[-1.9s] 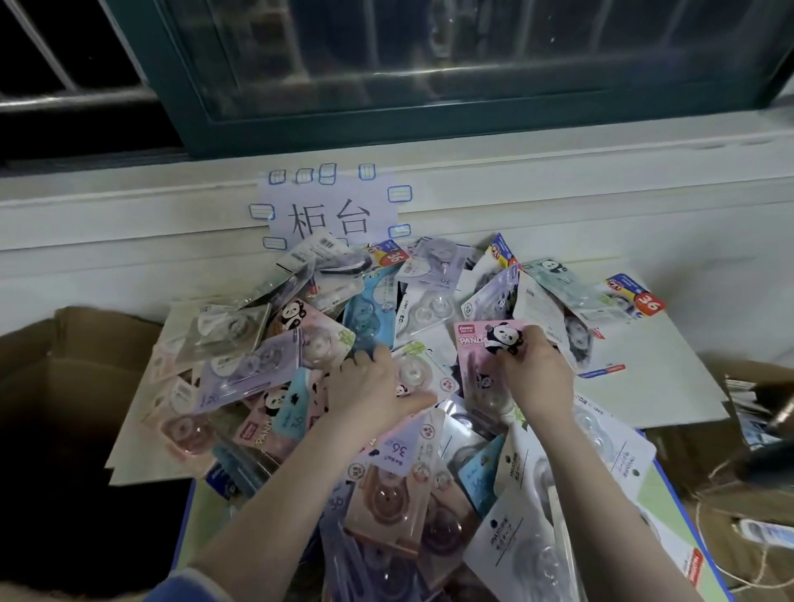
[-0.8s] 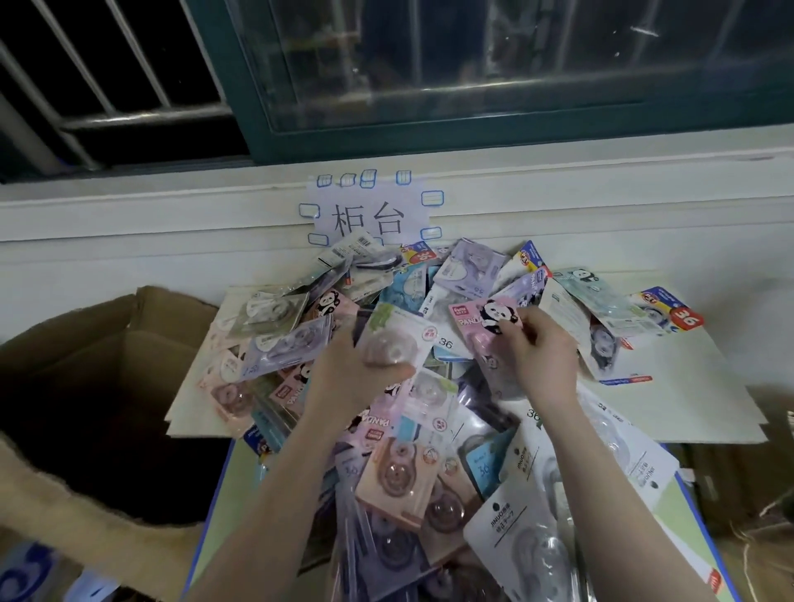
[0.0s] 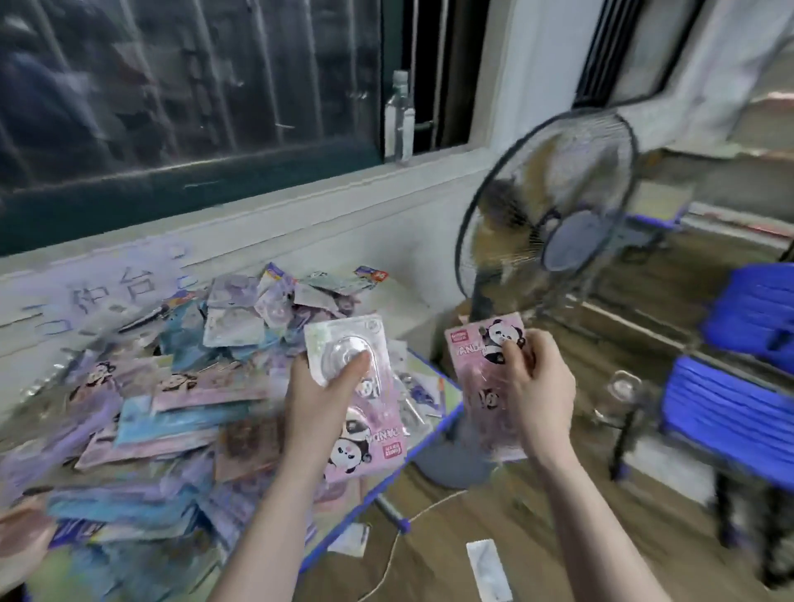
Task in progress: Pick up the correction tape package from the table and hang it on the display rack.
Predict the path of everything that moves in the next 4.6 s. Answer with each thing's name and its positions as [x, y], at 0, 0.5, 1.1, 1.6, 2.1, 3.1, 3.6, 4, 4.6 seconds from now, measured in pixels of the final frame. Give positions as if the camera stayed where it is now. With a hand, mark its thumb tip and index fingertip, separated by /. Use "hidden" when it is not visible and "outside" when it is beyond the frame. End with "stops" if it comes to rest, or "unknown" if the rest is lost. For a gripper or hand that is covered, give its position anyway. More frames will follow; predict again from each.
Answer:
pink panda correction tape pack: [493, 386] outside hidden hidden hidden hidden hidden hidden hidden
pink panda correction tape pack: [357, 397] outside outside outside hidden hidden hidden hidden hidden
left hand: [366, 356]/[344, 346] outside outside unknown
right hand: [512, 336]/[511, 344] outside unknown

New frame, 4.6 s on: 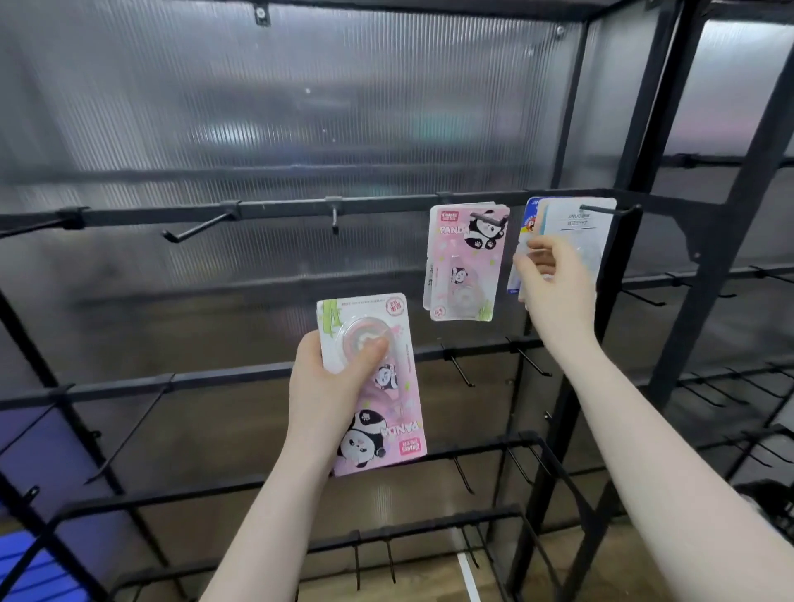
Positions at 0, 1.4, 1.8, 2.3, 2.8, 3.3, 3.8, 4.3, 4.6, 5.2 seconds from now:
pink panda correction tape pack: [373, 382] [524, 341] [561, 299] [608, 256] [584, 265] [566, 258] [573, 256] stops
purple correction tape pack: hidden [524, 316] [580, 409] [545, 397] [539, 399] [536, 400] [562, 398] [547, 338] [554, 295] [523, 286]
left hand: [387, 338]/[364, 331] [570, 318]/[502, 311] [587, 385]/[536, 350] [543, 385]/[522, 366] [529, 378]/[503, 356] [534, 401]/[513, 367] [560, 401]/[558, 369] [496, 326]/[502, 332] [524, 232]/[528, 219] [484, 209]/[502, 209]
right hand: [517, 252]/[522, 241] [605, 394]/[612, 347] [669, 264]/[670, 258] [653, 194]/[648, 197] [631, 205]/[617, 206] [631, 213]/[626, 196] [576, 340]/[577, 351] [590, 340]/[585, 348] [580, 354]/[572, 358] [584, 368]/[574, 368]

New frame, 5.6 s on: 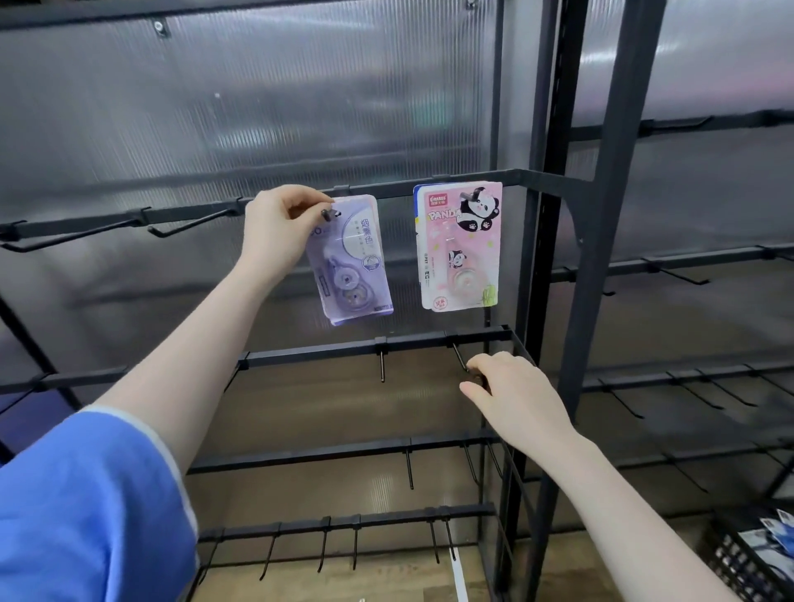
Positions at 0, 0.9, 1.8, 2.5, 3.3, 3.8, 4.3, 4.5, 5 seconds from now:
purple correction tape pack: [350, 259] [335, 266] hidden hidden hidden hidden hidden hidden hidden
left hand: [321, 207]/[331, 204] [189, 516]/[147, 467] unknown
right hand: [462, 371]/[464, 350] [299, 490]/[312, 458] unknown

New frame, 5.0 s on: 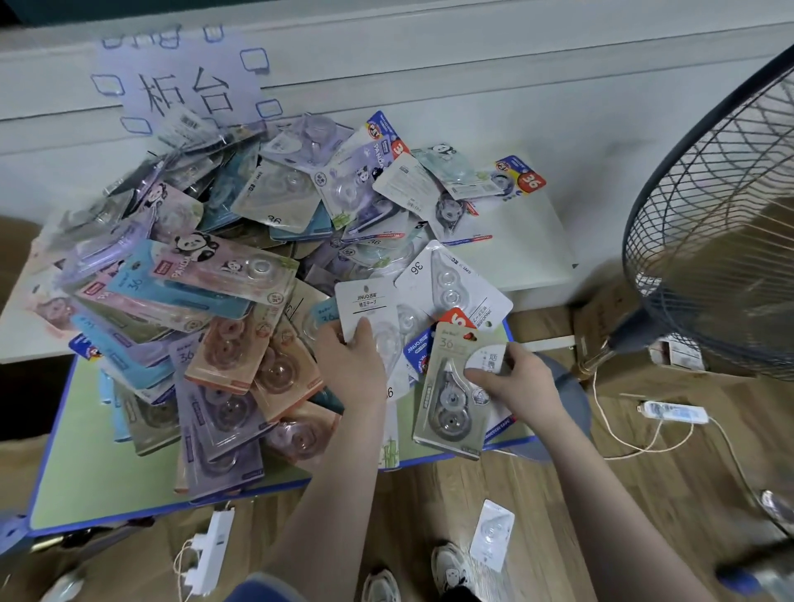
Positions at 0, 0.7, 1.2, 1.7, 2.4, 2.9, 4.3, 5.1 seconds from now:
olive correction tape pack: [458, 390] [479, 372] [460, 319] [468, 336] [502, 383] outside hidden hidden
blue and red correction tape pack: [434, 341] [450, 328] [422, 283] [445, 275] [446, 302] [617, 557] hidden hidden
white correction tape pack: [375, 338] [366, 350] [361, 335] [401, 341] [354, 345] [505, 523] hidden hidden
left hand: [357, 322]/[344, 323] [353, 323]/[344, 316] [337, 314]/[325, 309] [399, 321]/[385, 305] [330, 322]/[316, 317] [502, 522]/[482, 472] unknown
right hand: [467, 372]/[484, 357] [492, 355]/[501, 342] [463, 295]/[481, 292] [463, 310]/[481, 304] [505, 342]/[514, 329] outside unknown

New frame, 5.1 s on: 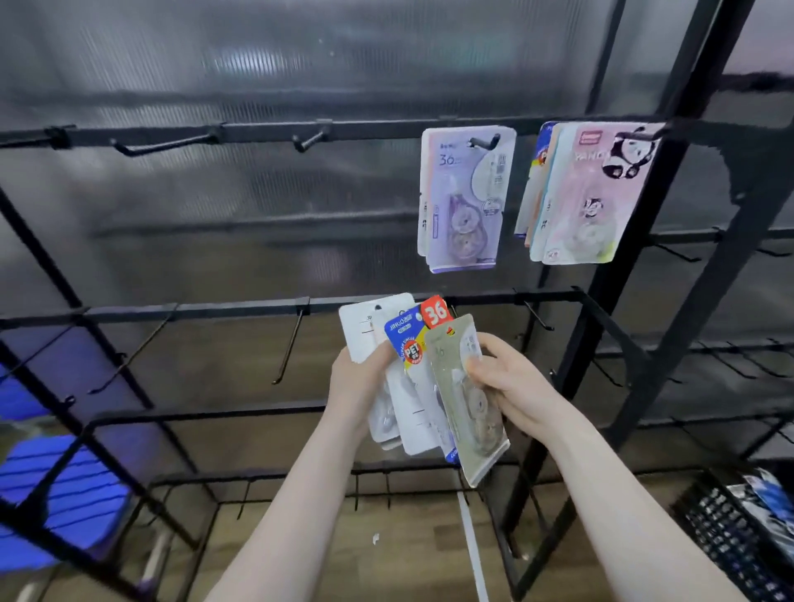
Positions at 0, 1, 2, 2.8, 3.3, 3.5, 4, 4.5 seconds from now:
olive correction tape pack: [468, 398] [379, 289] [356, 256] [391, 268] [506, 245] [515, 223] [500, 220] [470, 207]
blue and red correction tape pack: [419, 354] [325, 236] [320, 211] [329, 184] stops
white correction tape pack: [376, 354] [209, 325] [160, 315] [181, 326] [295, 308] [324, 316] [316, 320] [296, 326]
white correction tape pack: [411, 403] [287, 338] [250, 328] [270, 343] [376, 330] [403, 332] [397, 334] [379, 332]
left hand: [398, 341]/[392, 341] [225, 312]/[218, 307] [178, 296]/[177, 290] [201, 308]/[201, 302] [319, 294]/[314, 288] [352, 299]/[342, 293] [343, 302]/[336, 297] [320, 297]/[316, 293]
right hand: [460, 357]/[449, 343] [383, 254]/[386, 223] [358, 218]/[362, 202] [398, 227]/[391, 232] [525, 170]/[529, 160] [527, 131]/[533, 148] [507, 140]/[508, 135] [501, 147]/[514, 124]

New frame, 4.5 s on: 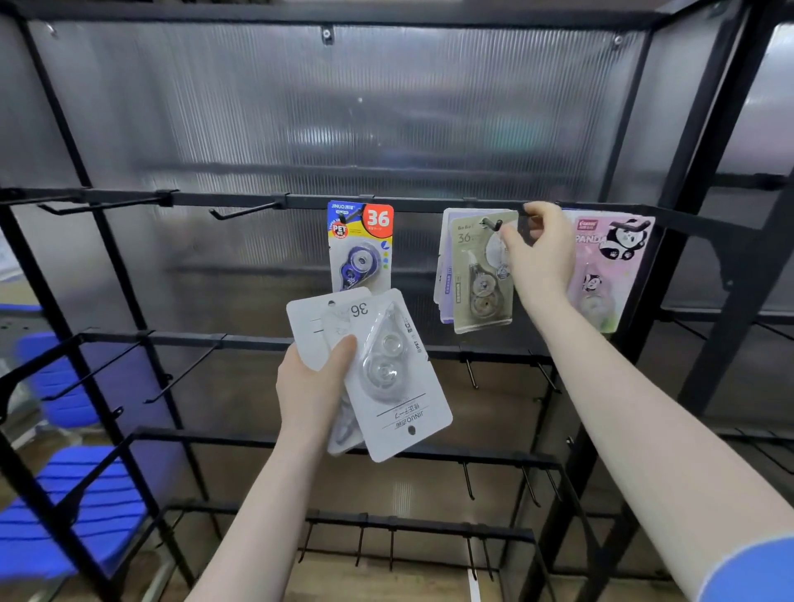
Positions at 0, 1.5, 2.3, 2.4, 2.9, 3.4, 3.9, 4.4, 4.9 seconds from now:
white correction tape pack: [323, 360] [336, 382] [237, 377] [239, 373] [246, 360] [283, 362] [453, 383] [642, 357] [645, 281]
white correction tape pack: [392, 374] [371, 306] [347, 277] [347, 280] [363, 258] stops
white correction tape pack: hidden [355, 429] [267, 433] [270, 432] hidden hidden hidden [556, 400] [538, 368]
left hand: [345, 338]/[342, 334] [296, 338]/[305, 332] [201, 348]/[214, 347] [202, 344]/[215, 344] [218, 326]/[225, 331] [263, 328]/[264, 333] [441, 343]/[440, 345] [544, 341]/[545, 362] [524, 313]/[528, 323]
right hand: [508, 227]/[522, 209] [432, 302]/[431, 296] [338, 205]/[333, 213] [346, 202]/[339, 213] [364, 204]/[355, 203] [385, 253]/[384, 239] [474, 324]/[489, 320] [665, 287]/[682, 292] [671, 208]/[677, 210]

